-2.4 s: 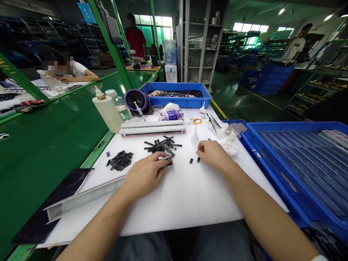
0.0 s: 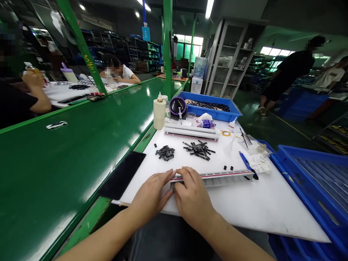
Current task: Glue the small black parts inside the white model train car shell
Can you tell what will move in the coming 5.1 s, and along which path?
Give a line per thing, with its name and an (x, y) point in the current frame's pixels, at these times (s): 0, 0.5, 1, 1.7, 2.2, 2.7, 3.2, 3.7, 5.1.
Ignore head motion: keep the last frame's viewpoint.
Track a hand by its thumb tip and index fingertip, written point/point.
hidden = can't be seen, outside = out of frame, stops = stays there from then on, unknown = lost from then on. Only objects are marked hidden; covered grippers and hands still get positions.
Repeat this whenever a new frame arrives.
small white glue bottle: (228, 148) (228, 148) (232, 135) (203, 155) (192, 160) (191, 160) (192, 160) (192, 160) (249, 136)
left hand: (170, 189)/(174, 172) (163, 189)/(174, 184) (173, 180)/(174, 182) (183, 177)/(175, 178) stops
right hand: (179, 188)/(173, 190) (241, 142)/(245, 134) (229, 139)/(224, 131) (194, 151)/(194, 160) (182, 157)/(193, 170) (181, 158)/(192, 171) (182, 157)/(192, 171) (182, 157)/(190, 171) (251, 135)/(247, 133)

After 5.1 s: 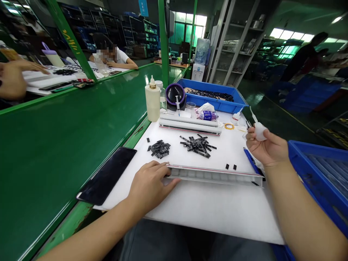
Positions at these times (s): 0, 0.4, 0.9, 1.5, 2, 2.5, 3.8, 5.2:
small white glue bottle: (260, 131) (236, 139) (233, 144) stops
thin metal applicator pin: hidden hidden (263, 126) (230, 147) (181, 178) (169, 176) (303, 127) hidden
left hand: (176, 177)/(168, 177) (176, 176)/(168, 174) (176, 176)/(168, 173) (176, 175)/(168, 173) (176, 179)/(168, 178) (175, 177)/(168, 179) (176, 176)/(167, 174) (166, 176)/(167, 171)
right hand: (263, 129)/(257, 127) (233, 144)/(234, 138) (264, 133)/(265, 128) (301, 132)/(299, 134) (197, 171)/(198, 180) (176, 173)/(174, 175) (302, 125)/(298, 127) (247, 187)/(246, 172)

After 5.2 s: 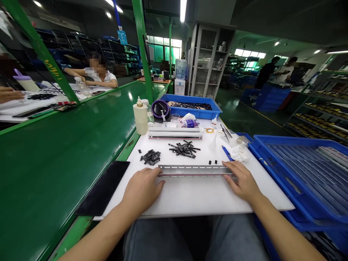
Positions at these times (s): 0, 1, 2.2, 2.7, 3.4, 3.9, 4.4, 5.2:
white model train car shell with red stripe: (196, 170) (182, 144) (162, 172) (162, 174) (144, 180) (146, 175) stops
small white glue bottle: (213, 145) (213, 145) (213, 145) (213, 145) (213, 143) (220, 138) (219, 141) (207, 149)
small black rectangular part: (216, 162) hidden (216, 161) (205, 168) (190, 164) (189, 159) stops
right hand: (225, 175)/(222, 163) (222, 173)/(222, 161) (218, 161)/(215, 161) (210, 173)/(206, 175) (209, 146)/(212, 137) (219, 136)/(218, 132) (217, 135)/(211, 144) (200, 146)/(199, 154)

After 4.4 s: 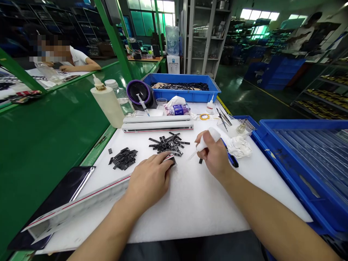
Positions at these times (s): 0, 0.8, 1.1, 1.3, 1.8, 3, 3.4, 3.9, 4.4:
small white glue bottle: (209, 138) (192, 150) (192, 149) (192, 149) (193, 148) (230, 119) (206, 133) (204, 137) (204, 137)
right hand: (205, 130)/(198, 142) (181, 146)/(182, 155) (181, 146)/(182, 156) (181, 146)/(182, 156) (182, 145)/(184, 156) (233, 120)/(227, 115) (205, 137)/(205, 129) (232, 120)/(235, 113) (247, 117)/(248, 120)

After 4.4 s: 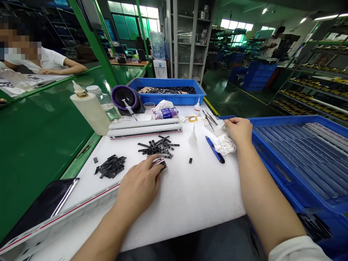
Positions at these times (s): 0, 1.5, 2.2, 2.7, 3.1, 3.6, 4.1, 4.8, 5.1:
white model train car shell with red stripe: (90, 205) (87, 208) (90, 204) (89, 207) (91, 204) (89, 205) (91, 207) (98, 206) (147, 192)
small black rectangular part: (190, 160) (190, 160) (190, 160) (190, 160) (191, 161) (191, 162) (187, 160) (191, 143) (194, 143)
thin metal applicator pin: (226, 120) (162, 158) (244, 111) hidden hidden hidden hidden hidden hidden
left hand: (160, 170)/(162, 169) (157, 171)/(163, 168) (160, 168)/(162, 169) (157, 169)/(162, 170) (157, 165)/(162, 165) (157, 167)/(163, 165) (158, 172)/(163, 168) (165, 172)/(169, 168) (198, 181)/(200, 179)
right hand: (229, 117)/(230, 121) (163, 160)/(165, 164) (240, 110)/(239, 114) (209, 130)/(206, 131) (198, 163)/(192, 158) (197, 163)/(195, 163) (195, 162)/(190, 161) (192, 141)/(192, 144) (197, 141)/(198, 141)

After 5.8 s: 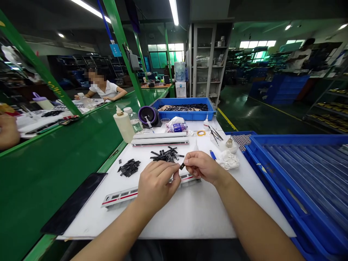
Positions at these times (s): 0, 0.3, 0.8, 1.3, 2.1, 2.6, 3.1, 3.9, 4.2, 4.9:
white model train car shell with red stripe: (150, 189) (159, 186) (148, 194) (151, 194) (162, 185) (163, 186) stops
small white glue bottle: (196, 148) (196, 148) (196, 148) (196, 148) (195, 149) (136, 154) (137, 162) (123, 185) stops
small black rectangular part: hidden hidden hidden (181, 187) (198, 182) (195, 183) (192, 184) stops
small black rectangular part: (182, 166) (188, 159) hidden hidden hidden hidden hidden hidden hidden hidden
left hand: (175, 171)/(180, 169) (124, 188)/(135, 179) (109, 214)/(113, 188) (100, 218)/(108, 207) (113, 199)/(121, 200) (121, 199)/(123, 199) (125, 202)/(121, 202) (126, 198)/(121, 202) stops
right hand: (184, 163)/(187, 166) (188, 158)/(191, 160) (111, 212)/(107, 217) (110, 215)/(102, 219) (191, 150)/(191, 147) (133, 147)/(138, 144) (132, 157)/(131, 166) (107, 186)/(116, 197) (108, 187)/(119, 199) (108, 186)/(121, 197)

